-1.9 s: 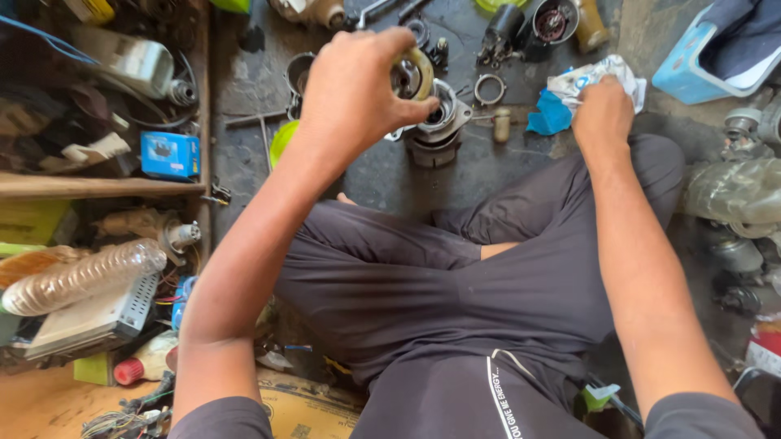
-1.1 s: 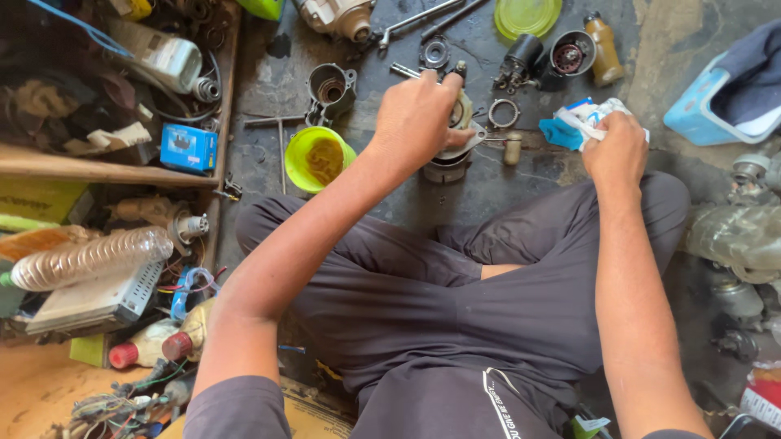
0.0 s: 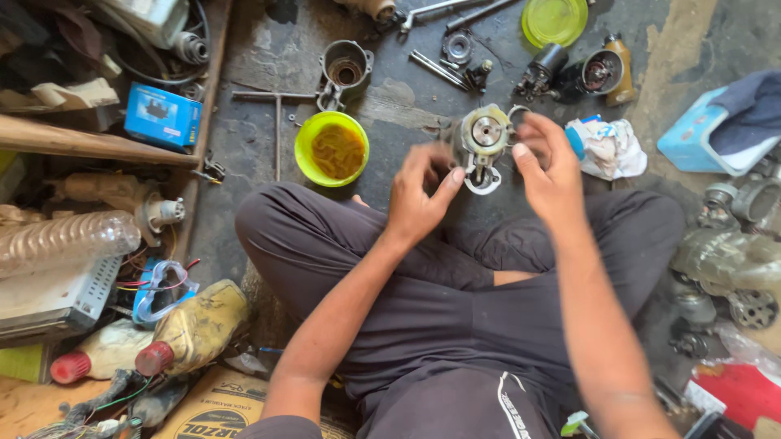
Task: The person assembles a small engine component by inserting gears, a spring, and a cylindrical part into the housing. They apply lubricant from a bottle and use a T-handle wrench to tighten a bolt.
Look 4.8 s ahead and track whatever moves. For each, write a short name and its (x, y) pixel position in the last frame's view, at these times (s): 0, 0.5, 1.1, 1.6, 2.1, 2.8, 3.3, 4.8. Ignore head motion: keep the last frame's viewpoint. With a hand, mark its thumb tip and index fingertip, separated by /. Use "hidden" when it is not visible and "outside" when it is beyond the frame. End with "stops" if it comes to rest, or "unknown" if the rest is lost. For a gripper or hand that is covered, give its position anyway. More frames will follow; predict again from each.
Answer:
metal starter motor housing: (480, 146) (489, 149) (494, 149) (492, 148) (498, 139) (498, 141) (496, 144) (496, 149)
small black rubber block: (473, 79) (473, 79) (473, 79) (473, 79) (473, 79) (531, 73) (564, 133) (526, 149)
left hand: (463, 178)/(449, 155) (481, 179)/(447, 115) (491, 176)/(501, 108) (491, 175)/(500, 109) (496, 168)/(481, 112) (496, 173)/(483, 114) (497, 172)/(484, 112) (498, 178)/(497, 110)
right hand: (513, 150)/(523, 118) (522, 165)/(515, 148) (525, 173)/(518, 153) (525, 170)/(516, 152) (541, 102)/(544, 86) (517, 88)/(529, 52) (552, 158)/(570, 118) (523, 153)/(521, 136)

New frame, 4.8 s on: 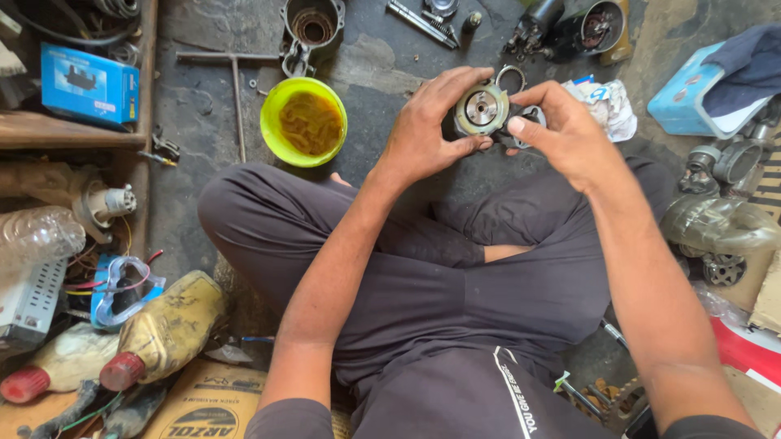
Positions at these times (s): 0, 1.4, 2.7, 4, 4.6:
crumpled white rag: (608, 110) (589, 107) (609, 111) stops
metal ring gear: (510, 80) (510, 80) (540, 122) (484, 105) (483, 104)
left hand: (487, 148)/(486, 72) (459, 120)/(436, 50) (491, 164)/(484, 103) (476, 143)/(481, 120) (461, 122)/(456, 109)
right hand: (513, 120)/(511, 100) (588, 111)/(598, 102) (575, 137)/(552, 123) (495, 139)/(494, 122) (503, 133)/(494, 118)

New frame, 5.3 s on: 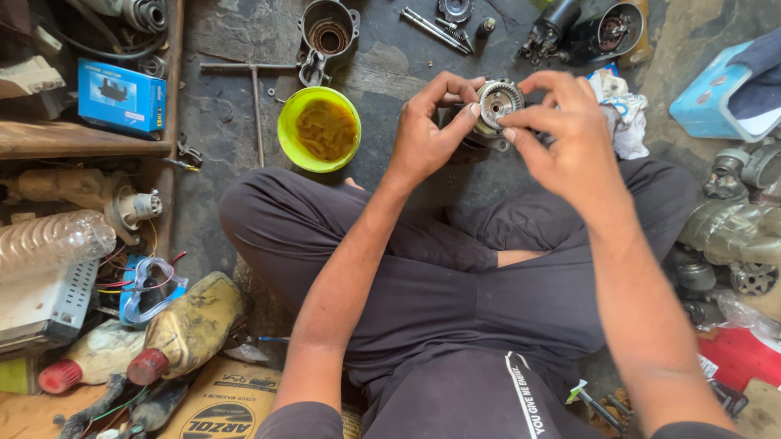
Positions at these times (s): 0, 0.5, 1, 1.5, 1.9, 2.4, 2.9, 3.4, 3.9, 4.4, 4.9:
metal ring gear: (500, 104) (501, 105) (501, 105) (495, 117) (495, 117) (499, 120) (497, 114) stops
left hand: (474, 109)/(470, 102) (482, 144)/(463, 52) (492, 147)/(478, 62) (472, 136)/(481, 89) (469, 127)/(483, 91) (472, 130)/(486, 97) (454, 131)/(458, 93) (458, 141)/(456, 76) (498, 167)/(485, 80) (499, 152)/(492, 77) (488, 142)/(490, 84)
right hand: (511, 138)/(507, 120) (553, 76)/(576, 28) (564, 15)/(572, 7) (516, 145)/(514, 105) (510, 145)/(512, 112) (510, 151)/(512, 118) (562, 73)/(562, 47) (491, 95)/(488, 79) (515, 106)/(512, 97) (520, 95)/(512, 82) (557, 98)/(546, 75)

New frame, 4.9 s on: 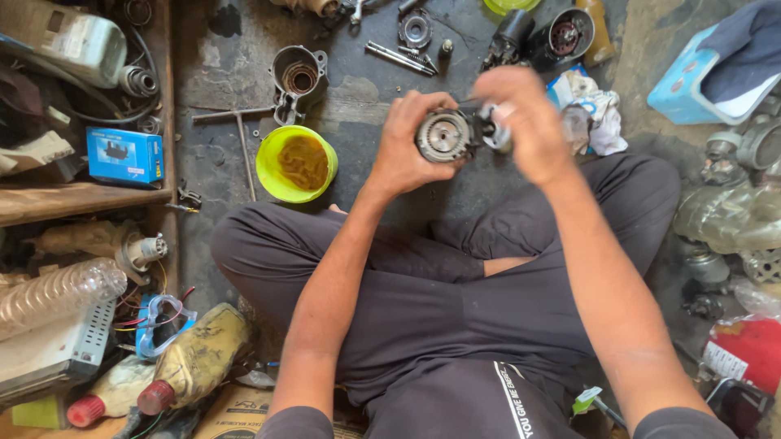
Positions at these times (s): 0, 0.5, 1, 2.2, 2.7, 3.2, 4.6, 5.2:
metal starter motor housing: (451, 134) (419, 146) (415, 200) (449, 198) (448, 199) (450, 199) (445, 189) (445, 190)
metal ring gear: (443, 135) (409, 150) (404, 207) (439, 205) (438, 206) (437, 206) (446, 204) (446, 204)
small black rubber block: hidden hidden (420, 192) (460, 192) (462, 193) (464, 193) (448, 173) (445, 173)
flat metal blade: (448, 102) (448, 102) (448, 102) (483, 88) (494, 95) stops
left hand: (455, 159)/(445, 106) (434, 172)/(398, 124) (434, 219)/(393, 177) (459, 219)/(434, 178) (461, 221)/(434, 178) (463, 222)/(436, 179) (467, 213)/(424, 185) (466, 214)/(423, 185)
right hand: (511, 111)/(497, 91) (487, 143)/(480, 110) (431, 220)/(436, 159) (502, 94)/(505, 83) (494, 69)/(482, 55) (487, 43)/(498, 40) (471, 185)/(473, 180) (457, 209)/(466, 187)

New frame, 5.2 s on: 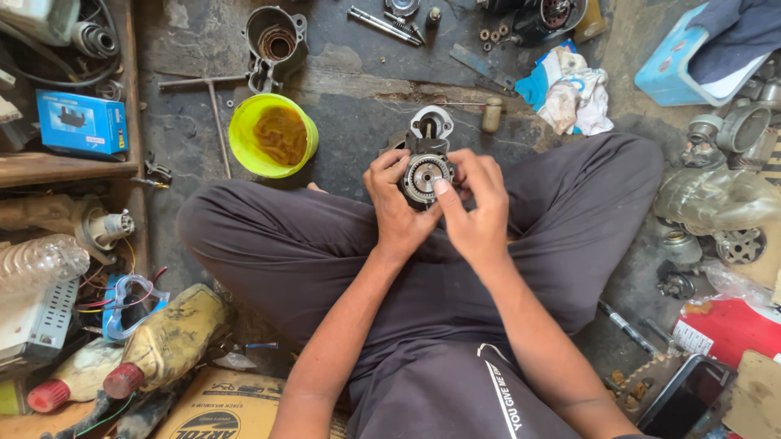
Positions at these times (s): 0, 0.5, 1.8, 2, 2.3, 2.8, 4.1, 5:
black cylindrical motor casing: (553, 13) (553, 13) hidden hidden hidden (581, 31) (594, 52) (594, 52)
small bottle of amber oil: (591, 19) (591, 19) (591, 19) (591, 19) (591, 19) hidden outside outside
black solenoid: (500, 6) (500, 6) (500, 6) (500, 6) (500, 6) (500, 6) outside outside
right hand: (440, 184)/(449, 160) (445, 181)/(449, 156) (460, 175)/(454, 163) (447, 191)/(448, 163) (543, 97)/(565, 73) (546, 49)/(594, 15) (566, 4)/outside (495, 53)/(486, 24)

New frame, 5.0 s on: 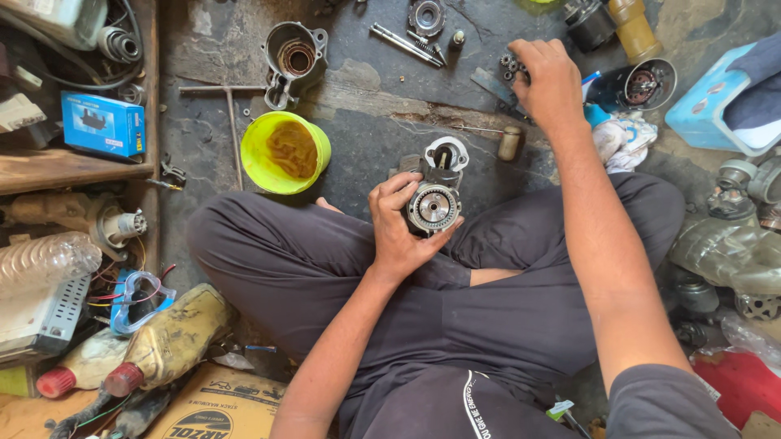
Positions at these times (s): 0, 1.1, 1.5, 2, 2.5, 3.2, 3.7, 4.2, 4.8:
metal starter motor housing: (434, 195) (434, 195) (419, 203) (419, 203) (419, 203) (419, 203) (419, 203) (438, 197) (441, 199)
bunch of small planet gears: (511, 67) (512, 59) (480, 173) hidden hidden hidden hidden hidden hidden
left hand: (456, 220)/(413, 185) (458, 217)/(413, 182) (359, 222)/(383, 211) (200, 149)/(227, 156) (277, 107)/(273, 140) (269, 110)/(264, 129) (397, 190)/(384, 160) (441, 232)/(429, 178) (441, 231)/(429, 177)
right hand: (521, 77)/(515, 47) (509, 64)/(510, 39) (482, 183)/(484, 151) (302, 177)/(300, 147) (275, 143)/(289, 146) (272, 158)/(289, 130) (466, 245)/(481, 192) (463, 244)/(454, 210) (479, 272)/(466, 237)

